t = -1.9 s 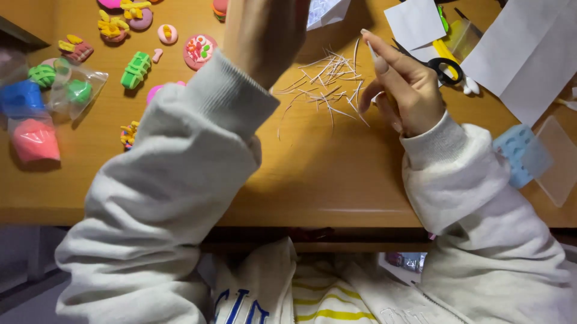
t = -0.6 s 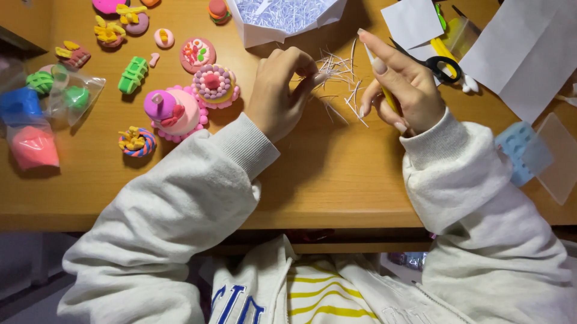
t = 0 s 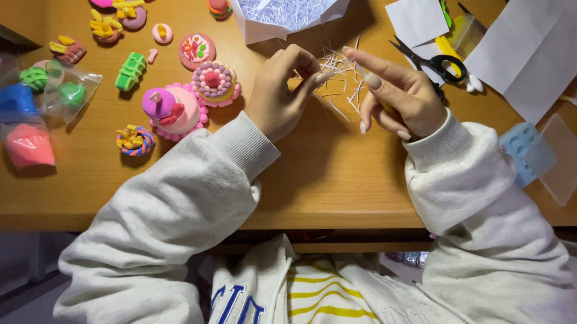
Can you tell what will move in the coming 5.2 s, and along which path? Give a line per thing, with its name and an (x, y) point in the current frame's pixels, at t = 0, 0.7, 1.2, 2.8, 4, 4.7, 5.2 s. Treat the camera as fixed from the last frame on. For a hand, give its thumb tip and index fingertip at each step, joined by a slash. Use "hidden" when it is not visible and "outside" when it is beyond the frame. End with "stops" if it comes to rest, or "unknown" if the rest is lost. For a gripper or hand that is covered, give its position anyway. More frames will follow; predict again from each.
yellow craft tool with white tip: (377, 95) (385, 88) (383, 91) (381, 84) (392, 86) (385, 93) (370, 107)
thin white paper strip: (334, 69) (346, 58) (334, 69) (345, 58) hidden hidden hidden
left hand: (327, 72)/(313, 76) (334, 72)/(335, 59) (330, 73)/(321, 78) (336, 70)/(327, 74) unknown
right hand: (371, 80)/(349, 51) (382, 72)/(361, 49) (380, 76)/(361, 36) (375, 69)/(361, 39) (387, 66)/(375, 29) (378, 75)/(363, 39) (362, 94)/(340, 67)

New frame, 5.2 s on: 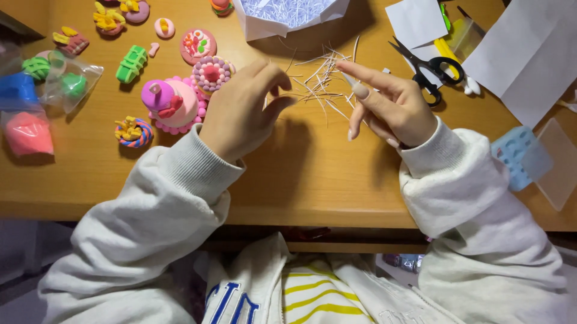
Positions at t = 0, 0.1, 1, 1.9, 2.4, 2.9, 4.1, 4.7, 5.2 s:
yellow craft tool with white tip: (367, 102) (366, 102) (368, 103) (369, 99) (377, 92) (376, 92) (365, 102) (365, 103) (378, 87)
thin white paper strip: hidden hidden (334, 50) (345, 67) (358, 54) (358, 53) (339, 68) (336, 71) (338, 35)
left hand: (294, 100)/(282, 88) (287, 126)/(276, 91) (327, 65)/(317, 70) (340, 76)/(339, 65) (337, 83)/(331, 86) (335, 88)/(338, 87) (334, 80)/(333, 79) (336, 83)/(329, 89) (335, 33)/(325, 45)
right hand: (359, 88)/(339, 62) (359, 88)/(338, 62) (360, 88)/(337, 60) (363, 85)/(346, 61) (373, 79)/(357, 55) (373, 78)/(359, 54) (359, 86)/(339, 57) (358, 86)/(341, 52) (372, 70)/(357, 43)

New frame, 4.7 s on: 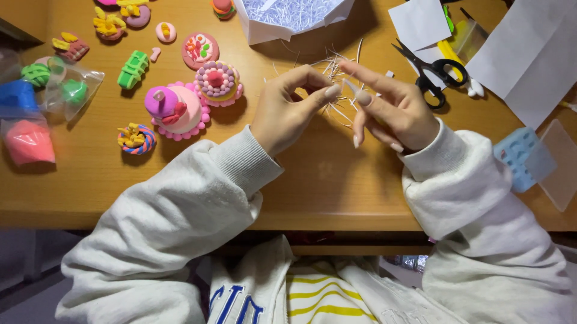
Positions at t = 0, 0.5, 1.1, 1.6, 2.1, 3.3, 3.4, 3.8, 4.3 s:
yellow craft tool with white tip: (369, 109) (382, 93) (387, 96) (386, 93) (379, 96) (367, 108) (367, 107) (375, 103) (379, 99)
thin white paper strip: (339, 77) (343, 42) hidden hidden hidden hidden hidden hidden hidden
thin white paper strip: hidden hidden hidden hidden (347, 62) (340, 77) (340, 77) (343, 71) (343, 72)
left hand: (339, 90)/(332, 95) (339, 40)/(329, 52) (355, 92)/(339, 61) (315, 83)/(313, 80) (330, 76)/(317, 76) (343, 88)/(339, 86) (344, 89)/(340, 87) (339, 85)/(333, 86) (338, 84)/(329, 87)
right hand: (362, 93)/(344, 58) (376, 76)/(360, 48) (383, 77)/(364, 51) (382, 74)/(363, 49) (375, 80)/(356, 53) (361, 95)/(342, 66) (361, 94)/(341, 68) (369, 90)/(352, 56) (374, 84)/(358, 51)

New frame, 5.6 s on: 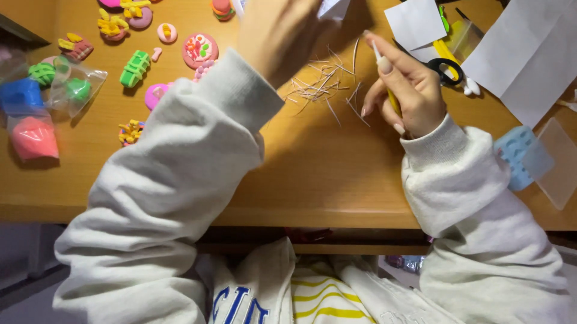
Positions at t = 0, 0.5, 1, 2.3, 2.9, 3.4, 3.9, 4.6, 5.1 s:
yellow craft tool with white tip: (388, 84) (397, 74) (381, 85) (385, 88) (393, 74) (376, 88) (399, 76) (402, 74) (405, 72)
thin white paper strip: hidden hidden (339, 61) (355, 66) (344, 74) (340, 30) hidden hidden hidden
right hand: (383, 61)/(370, 33) (395, 53)/(383, 25) (378, 66)/(365, 34) (381, 71)/(367, 37) (383, 59)/(376, 29) (368, 72)/(355, 42) (394, 56)/(381, 27) (401, 52)/(387, 23) (405, 51)/(390, 23)

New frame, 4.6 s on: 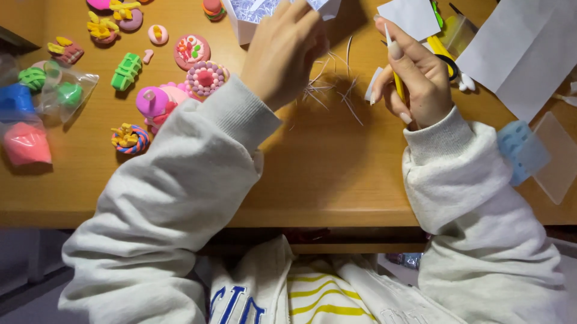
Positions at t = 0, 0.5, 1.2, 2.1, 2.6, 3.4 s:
yellow craft tool with white tip: (397, 69) (399, 67) (393, 72) (373, 87) (380, 79) (358, 96)
thin white paper strip: hidden hidden (344, 53) (341, 56) (340, 33) (344, 49)
left hand: (314, 40)/(314, 42) (333, 44)/(332, 35) (343, 67)/(331, 69) (335, 72)/(330, 74) (320, 55)/(318, 61) (328, 64)/(324, 70)
right hand: (394, 47)/(380, 18) (399, 45)/(384, 17) (392, 50)/(376, 18) (367, 71)/(347, 49) (377, 63)/(364, 32) (352, 81)/(336, 50)

